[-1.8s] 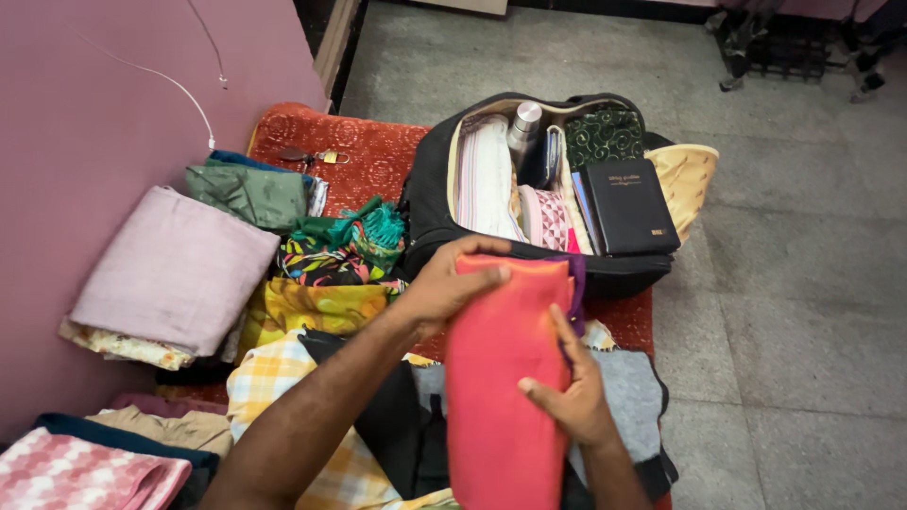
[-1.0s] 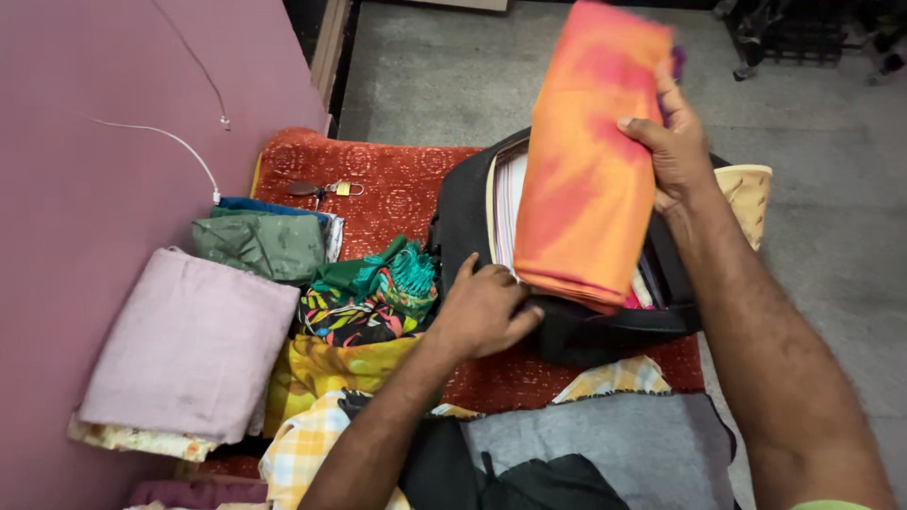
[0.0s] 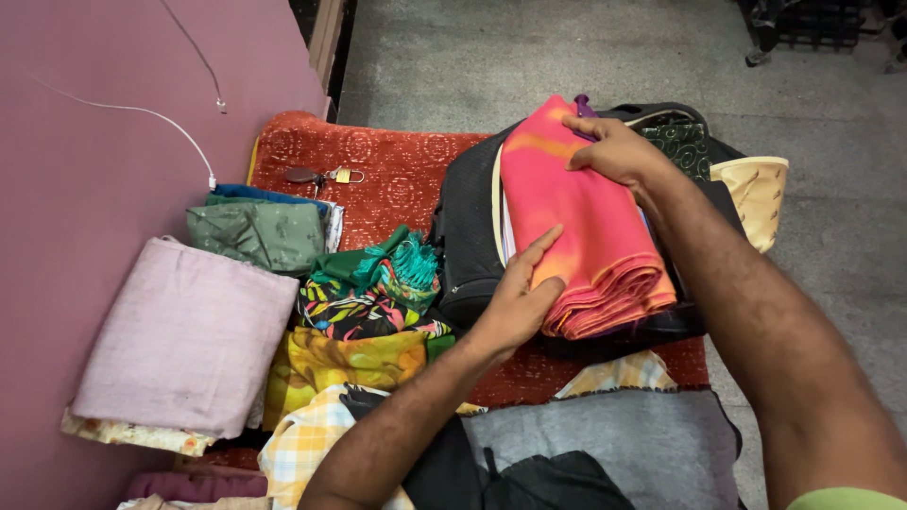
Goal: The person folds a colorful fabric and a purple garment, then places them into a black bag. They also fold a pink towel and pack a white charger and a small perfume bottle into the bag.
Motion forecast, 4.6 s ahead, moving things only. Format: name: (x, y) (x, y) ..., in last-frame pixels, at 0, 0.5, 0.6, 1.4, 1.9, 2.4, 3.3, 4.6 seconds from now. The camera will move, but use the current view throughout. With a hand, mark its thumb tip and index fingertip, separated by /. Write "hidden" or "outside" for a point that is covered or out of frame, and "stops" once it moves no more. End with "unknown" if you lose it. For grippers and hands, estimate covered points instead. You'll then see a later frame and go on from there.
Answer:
folded pink-orange fabric with purple garment: (578, 224) (565, 234) (560, 234) (543, 233) (539, 213) (532, 203) (528, 208) (530, 239)
left hand: (561, 284)/(560, 230) (560, 293)/(552, 243) (564, 315)/(556, 250) (561, 340)/(551, 279) (550, 328)/(543, 261) (529, 325)/(519, 274) (528, 340)/(529, 286) (556, 373)/(530, 338)
right hand: (571, 164)/(559, 119) (561, 200)/(551, 149) (558, 203)/(551, 152) (539, 209)/(535, 157) (570, 327)/(545, 256) (550, 288)/(529, 272) (531, 306)/(523, 300) (498, 261)/(499, 173)

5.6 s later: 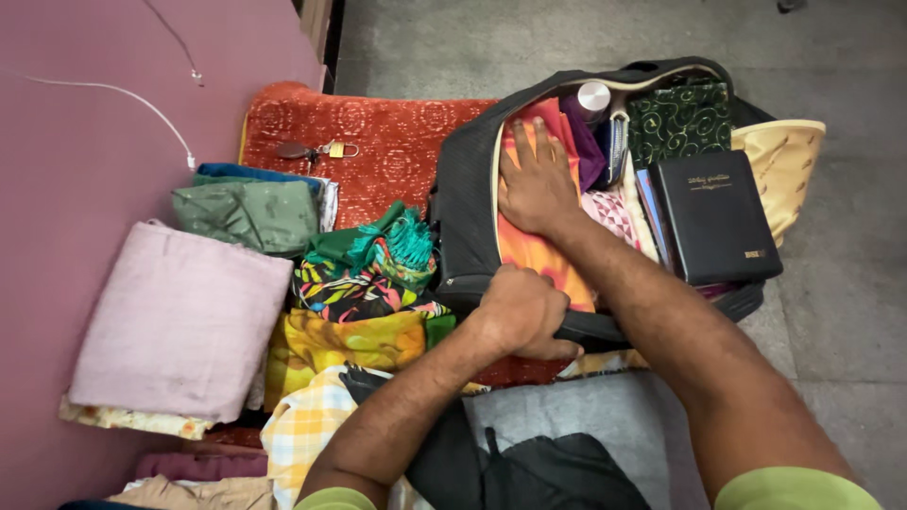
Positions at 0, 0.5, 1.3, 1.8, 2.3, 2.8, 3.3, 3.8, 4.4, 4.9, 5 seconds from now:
folded pink-orange fabric with purple garment: (541, 213) (534, 217) (533, 207) (534, 211) (531, 211) (538, 184) (534, 187) (536, 204) (527, 212) stops
left hand: (570, 353)/(541, 316) (570, 354)/(560, 307) (571, 357)/(554, 318) (570, 351)/(554, 311) (571, 348)/(553, 307) (570, 353)/(548, 305) (569, 357)/(554, 314) (567, 348)/(544, 308) stops
right hand: (491, 178)/(494, 137) (481, 173)/(488, 149) (529, 145)/(550, 102) (493, 180)/(505, 146) (481, 164)/(486, 133) (529, 277)/(492, 211) (521, 294)/(486, 221) (504, 202)/(506, 141) (465, 155)/(491, 109) (493, 173)/(546, 112) (498, 159)/(544, 104)

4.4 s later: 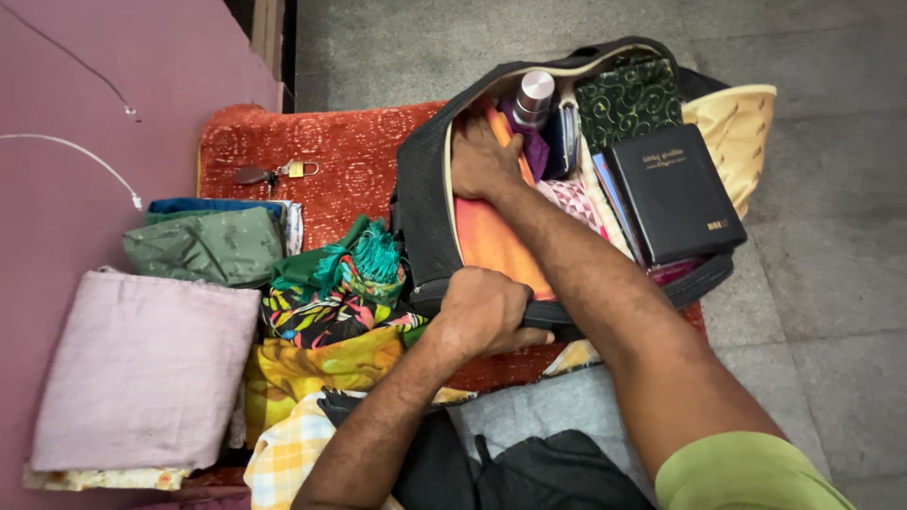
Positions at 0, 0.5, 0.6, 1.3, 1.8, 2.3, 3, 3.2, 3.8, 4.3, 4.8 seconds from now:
folded pink-orange fabric with purple garment: (496, 210) (498, 208) (497, 208) (495, 205) (491, 209) (501, 248) stops
left hand: (545, 343)/(514, 311) (547, 343)/(516, 310) (548, 344)/(519, 308) (548, 345)/(519, 305) (551, 343)/(519, 303) (555, 321)/(521, 275) (381, 447)/(334, 426) (350, 458)/(314, 442) outside outside outside
right hand: (424, 160)/(447, 111) (454, 176)/(501, 108) (458, 160)/(498, 100) (472, 164)/(489, 138) (437, 174)/(447, 133) (549, 302)/(547, 256) (408, 504)/(391, 463) outside/(373, 484) outside outside outside

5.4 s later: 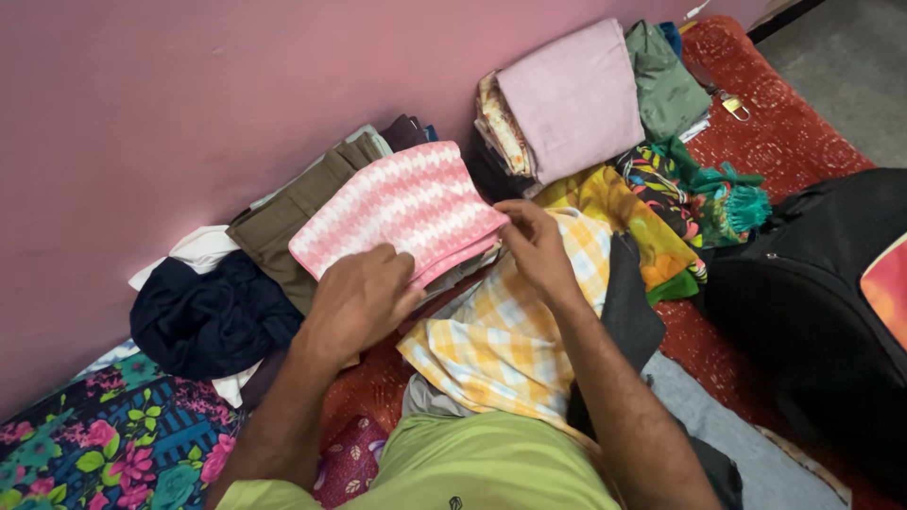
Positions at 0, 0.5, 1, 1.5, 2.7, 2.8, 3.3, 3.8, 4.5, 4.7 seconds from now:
pink and white striped towel: (400, 215) (399, 219) (453, 227) (602, 290) (597, 322) (595, 322) (615, 327) (616, 337) (603, 326) (619, 320)
left hand: (417, 294)/(400, 280) (444, 290)/(421, 267) (458, 259)/(460, 204) (559, 241)/(613, 251) (551, 287)/(571, 290) (558, 286)/(579, 291) (579, 290)/(612, 295) (589, 311)/(584, 304) (588, 288)/(595, 259) (605, 281)/(609, 253)
right hand: (499, 225)/(493, 210) (492, 245)/(486, 211) (501, 263)/(510, 235) (612, 371)/(659, 268) (564, 319)/(584, 300) (583, 326)/(590, 305) (596, 326)/(619, 312) (641, 345)/(649, 339) (575, 347)/(609, 323) (543, 360)/(640, 329)

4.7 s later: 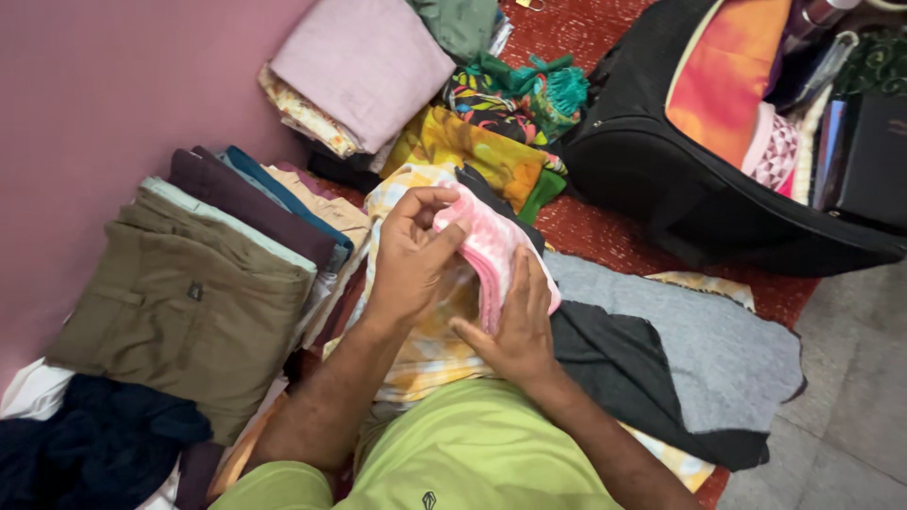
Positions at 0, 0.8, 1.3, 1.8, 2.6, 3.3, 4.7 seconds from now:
pink and white striped towel: (496, 255) (488, 279) (458, 278) (481, 263) (694, 296) (767, 323) (529, 220)
left hand: (464, 227)/(455, 198) (402, 250)/(398, 229) (394, 228)/(384, 209) (429, 264)/(421, 247) (539, 181)/(563, 147) (532, 189)/(539, 166) (543, 220)/(557, 182)
right hand: (458, 323)/(521, 252) (579, 260)/(580, 237) (546, 252)/(547, 232) (680, 257)/(694, 247) outside outside (551, 240)/(579, 168)

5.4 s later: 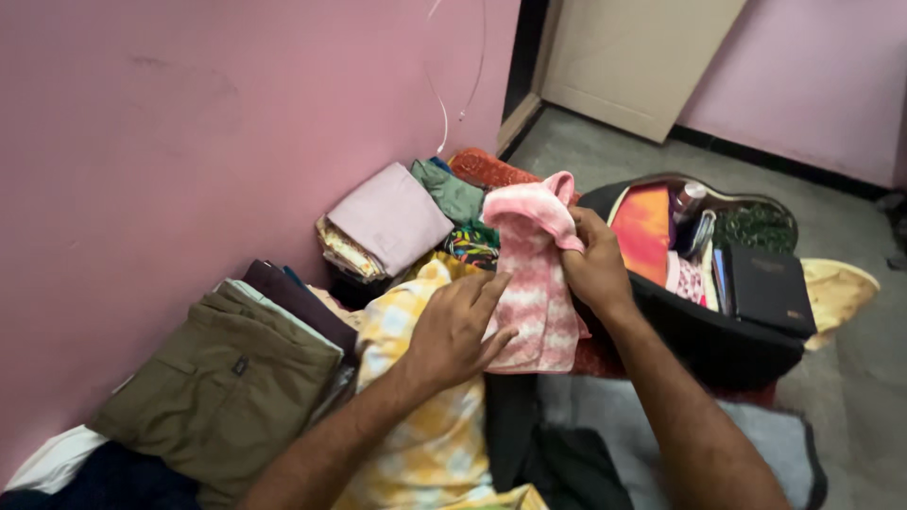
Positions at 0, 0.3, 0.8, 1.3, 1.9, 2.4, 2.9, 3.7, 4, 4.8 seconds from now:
pink and white striped towel: (534, 276) (536, 214) stops
white charger with cable: hidden hidden hidden hidden hidden outside (790, 208) (601, 274) (618, 271) (663, 260)
left hand: (511, 333)/(504, 270) (504, 241)/(501, 207) outside (590, 69)/(577, 70) (586, 47)/(576, 44) (640, 47)/(619, 5) (648, 179)/(642, 183) (644, 189)/(634, 194) (590, 166)/(582, 174) (586, 275)/(586, 274)
right hand: (562, 241)/(554, 217) (515, 264)/(523, 242) outside outside outside outside (783, 197)/(802, 192) (565, 291)/(574, 273) (606, 291)/(608, 258) (668, 257)/(685, 248)

